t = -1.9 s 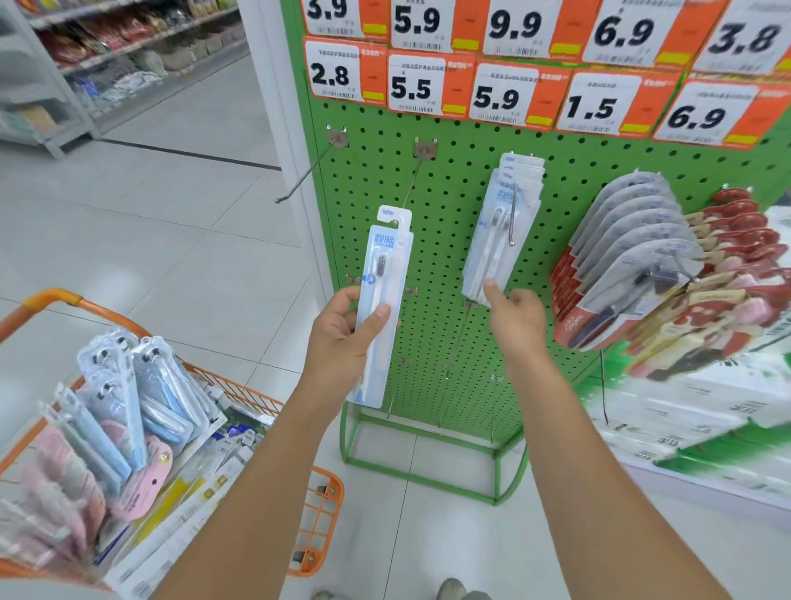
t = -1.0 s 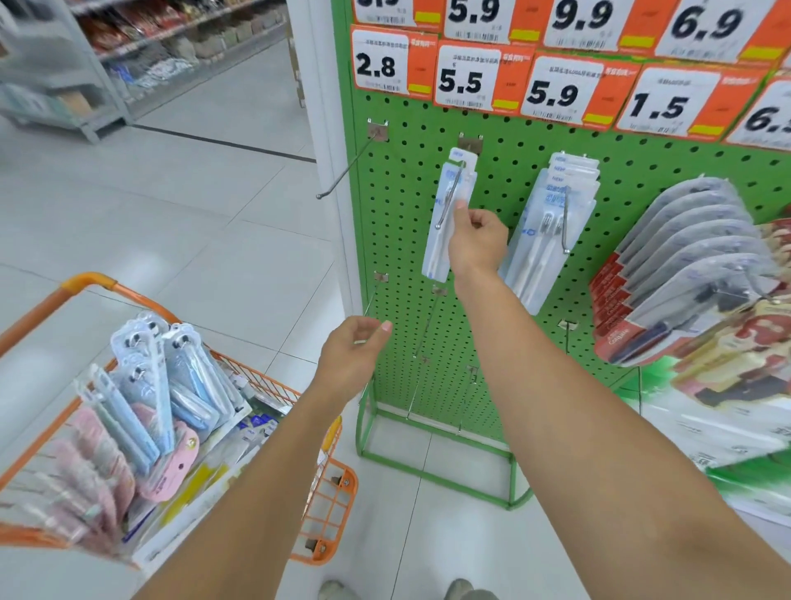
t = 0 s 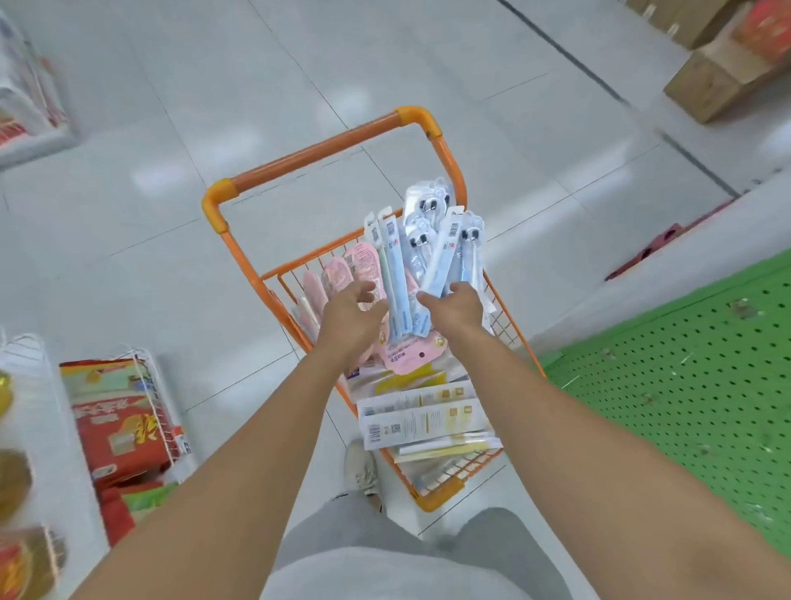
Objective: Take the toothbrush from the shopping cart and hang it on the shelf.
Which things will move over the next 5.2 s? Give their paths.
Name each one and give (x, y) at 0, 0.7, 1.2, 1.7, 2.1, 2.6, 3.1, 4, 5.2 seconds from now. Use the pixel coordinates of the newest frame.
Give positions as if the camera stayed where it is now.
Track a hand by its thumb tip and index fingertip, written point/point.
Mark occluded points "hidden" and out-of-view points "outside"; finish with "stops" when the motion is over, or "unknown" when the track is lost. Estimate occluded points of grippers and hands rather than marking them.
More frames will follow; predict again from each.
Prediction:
slim single toothbrush pack: (439, 268) (368, 259) (345, 283) (435, 272) (562, 295) outside outside outside outside
slim single toothbrush pack: (395, 272) (395, 272) (395, 276) (451, 255) (599, 294) outside outside outside hidden
left hand: (384, 296)/(373, 281) (378, 283)/(382, 283) (334, 266)/(346, 262) (439, 243)/(454, 251) (590, 261)/(608, 288) outside outside outside (717, 392)/(700, 385)
right hand: (422, 290)/(447, 287) (395, 306)/(386, 300) (406, 288)/(410, 300) (457, 293)/(465, 292) (592, 339)/(635, 324) outside outside outside outside

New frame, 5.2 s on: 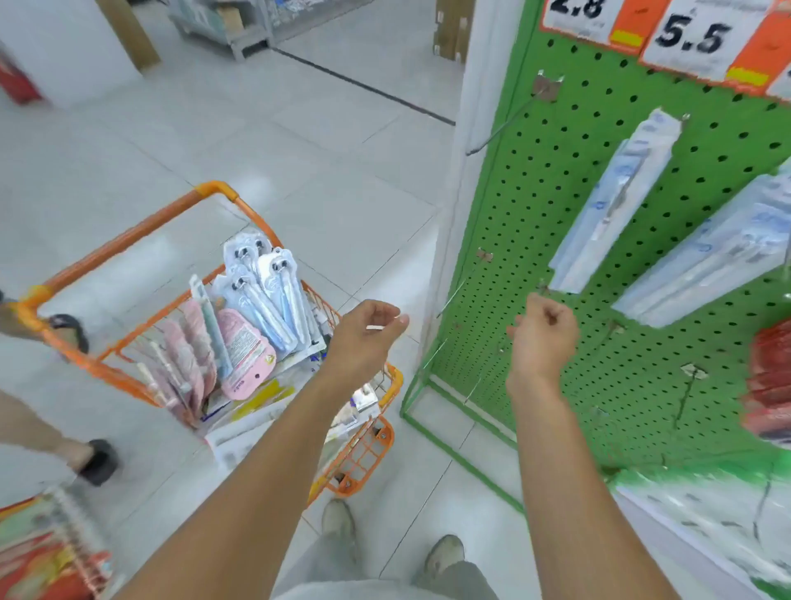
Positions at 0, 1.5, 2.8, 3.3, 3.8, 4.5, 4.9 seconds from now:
slim single toothbrush pack: (211, 328) (186, 288) (249, 277) (427, 329) (563, 275) (584, 258) (610, 228)
blue and white twin toothbrush pack: (257, 309) hidden (241, 294) (393, 324) (484, 264) (480, 272) (494, 271)
left hand: (404, 315)/(400, 315) (187, 283)/(203, 294) (224, 256)/(238, 265) (409, 312)/(407, 313) (498, 295)/(459, 236) (492, 278)/(491, 259) (504, 278)/(505, 257)
right hand: (529, 302)/(530, 301) (204, 296)/(203, 301) (268, 305)/(272, 311) (421, 321)/(438, 301) (561, 282)/(555, 275) (587, 260)/(573, 282) (614, 234)/(583, 279)

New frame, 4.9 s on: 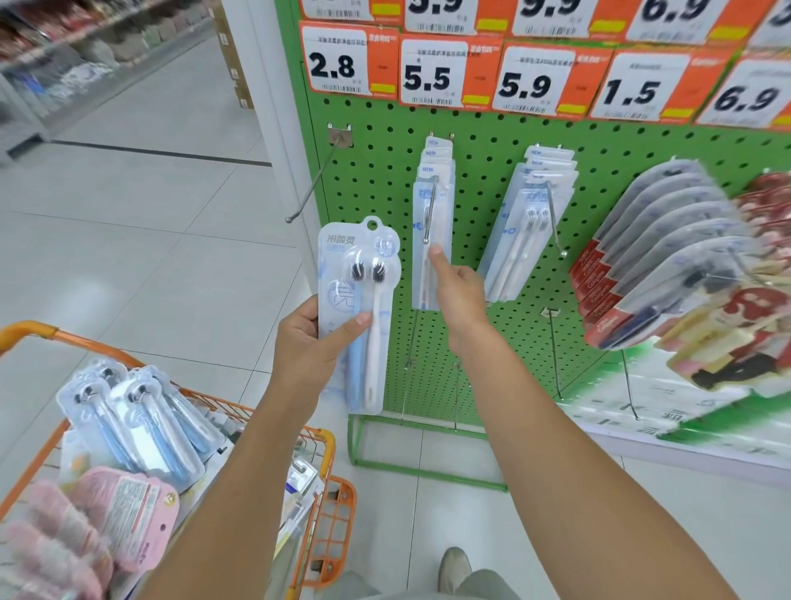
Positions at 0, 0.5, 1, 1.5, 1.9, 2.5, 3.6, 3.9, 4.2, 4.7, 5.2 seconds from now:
orange shopping cart: (148, 482) (148, 482) (148, 482) (148, 482) (148, 482) (148, 482) (148, 482) (148, 482) (135, 515) (135, 512) (64, 562)
slim single toothbrush pack: (430, 241) (415, 228) stops
blue and white twin toothbrush pack: (357, 313) (317, 324) (309, 316) (320, 297) (344, 213) (338, 250) stops
blue and white twin toothbrush pack: (156, 429) (156, 429) (156, 429) (156, 429) (156, 429) (156, 429) (135, 447) (85, 416) (91, 455) (134, 445) (139, 464)
left hand: (366, 319)/(360, 298) (320, 330)/(316, 311) (300, 317)/(300, 301) (303, 289)/(304, 281) (288, 267)/(277, 265) (105, 494)/(103, 498) (96, 488)/(95, 489) (102, 454)/(67, 466) (126, 456)/(102, 454) (164, 445)/(145, 438) (164, 471)/(145, 466)
right hand: (437, 243)/(433, 285) (336, 318)/(335, 318) (317, 300)/(314, 308) (323, 274)/(319, 280) (350, 206)/(347, 214) (185, 461)/(196, 455) (135, 448)/(149, 437) (92, 426)/(102, 424) (180, 399)/(211, 387) (254, 411)/(264, 427) (215, 463)/(219, 481)

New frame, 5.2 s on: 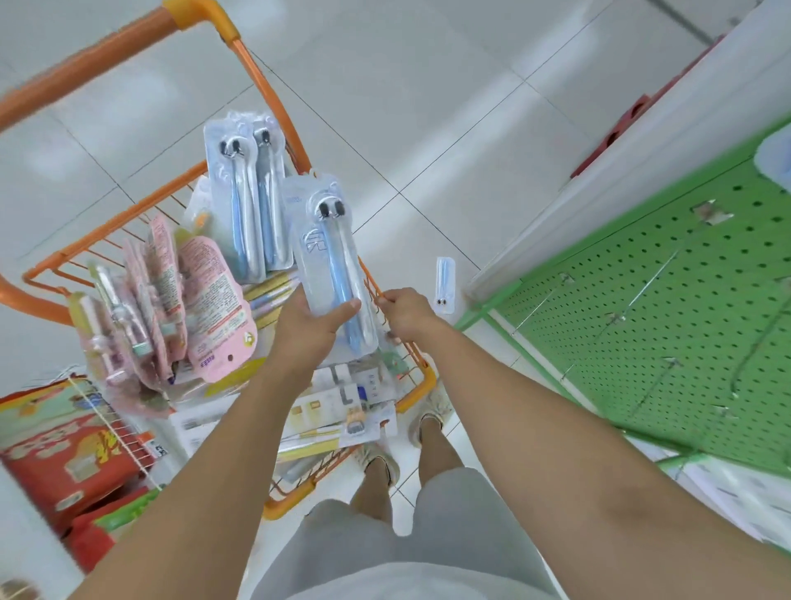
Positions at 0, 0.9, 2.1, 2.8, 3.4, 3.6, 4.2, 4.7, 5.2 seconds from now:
orange shopping cart: (229, 297) (265, 330) stops
blue and white twin toothbrush pack: (331, 266) (387, 294) (367, 344) (379, 357) (420, 359) (472, 343) outside outside outside
blue and white twin toothbrush pack: (445, 285) (445, 285) (400, 336) (410, 372) hidden hidden hidden hidden outside
left hand: (359, 297)/(339, 275) (406, 318)/(398, 314) (378, 357)/(370, 349) (402, 380)/(393, 368) (484, 463)/(455, 374) (531, 458)/(495, 348) outside outside outside
right hand: (383, 301)/(380, 321) (434, 311)/(448, 307) (414, 344)/(427, 329) (422, 348)/(419, 344) (512, 401)/(473, 384) (604, 471)/(571, 506) outside outside outside

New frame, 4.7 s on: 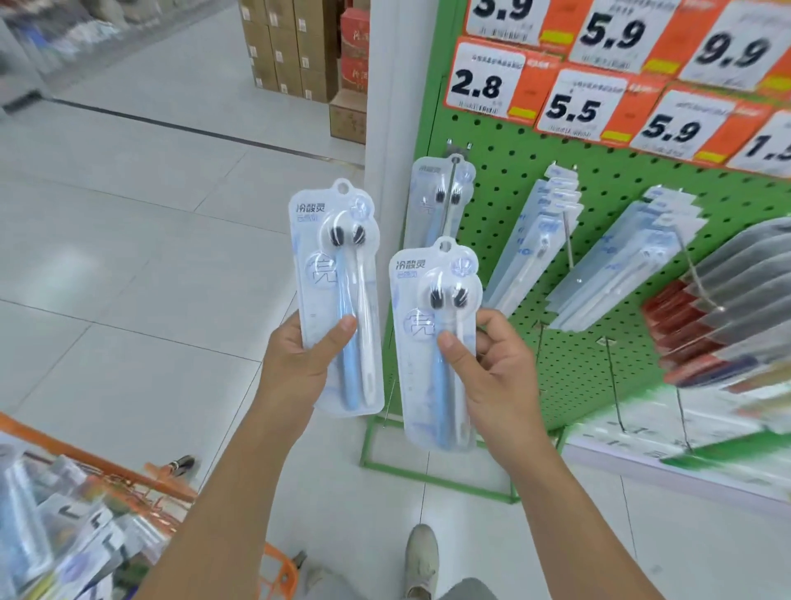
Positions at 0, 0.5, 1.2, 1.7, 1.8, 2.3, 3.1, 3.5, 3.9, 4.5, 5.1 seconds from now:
orange shopping cart: (87, 532) (87, 532) (87, 532) (87, 532) (87, 532) (87, 532) outside outside outside outside outside
blue and white twin toothbrush pack: (337, 299) (360, 310) (402, 320) (412, 327) (412, 324) (429, 237) hidden hidden hidden hidden hidden
blue and white twin toothbrush pack: (435, 344) (432, 263) (442, 216) (442, 216) (442, 216) hidden hidden hidden hidden hidden hidden
blue and white twin toothbrush pack: (15, 526) (15, 526) (15, 526) (15, 526) (15, 526) (15, 526) (15, 526) (15, 526) (15, 526) (15, 526) (102, 504)
blue and white twin toothbrush pack: (16, 510) (16, 510) (16, 510) (16, 510) (16, 510) (16, 510) (16, 510) (16, 510) (16, 510) (16, 510) (125, 482)
left hand: (355, 317)/(356, 302) (375, 341)/(373, 328) (404, 355)/(408, 335) (410, 358)/(415, 336) (411, 354)/(416, 332) (369, 312)/(360, 306) outside outside outside outside (132, 521)/(65, 549)
right hand: (439, 330)/(445, 329) (436, 250)/(434, 298) (430, 311)/(428, 297) (441, 316)/(440, 303) (441, 308)/(439, 298) (441, 233)/(445, 231) (198, 586)/(218, 563) (229, 584)/(235, 578) (269, 565)/(264, 560) (314, 546)/(312, 538) (123, 502)/(139, 492)

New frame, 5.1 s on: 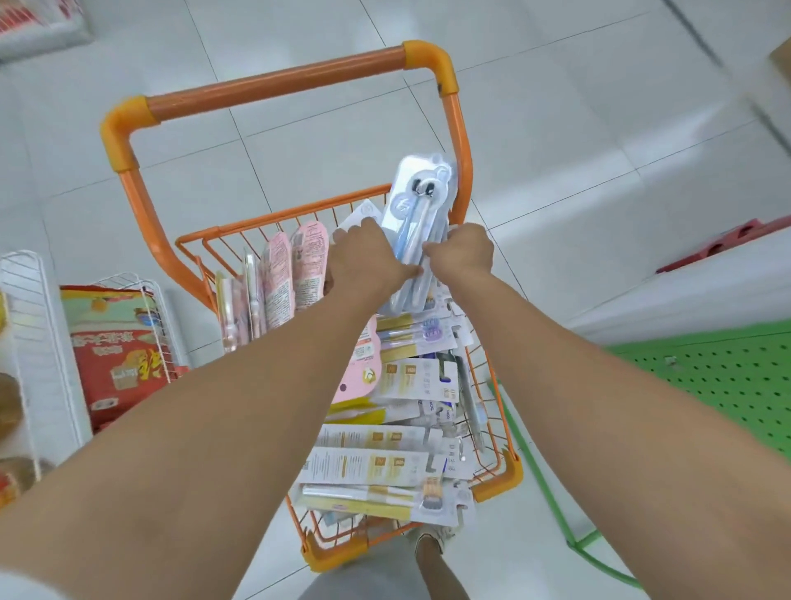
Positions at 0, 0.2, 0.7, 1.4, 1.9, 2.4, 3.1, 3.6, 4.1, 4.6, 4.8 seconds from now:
blue and white twin toothbrush pack: (412, 229) (409, 227) (399, 197) outside outside outside outside outside outside outside outside
blue and white twin toothbrush pack: (438, 229) (437, 221) (433, 211) outside outside outside outside hidden hidden hidden hidden
left hand: (426, 264)/(373, 237) (424, 258)/(375, 235) (410, 232)/(389, 229) outside outside outside outside outside outside outside outside
right hand: (426, 243)/(436, 246) (422, 239)/(430, 246) (436, 224)/(438, 225) outside outside outside outside outside outside outside outside

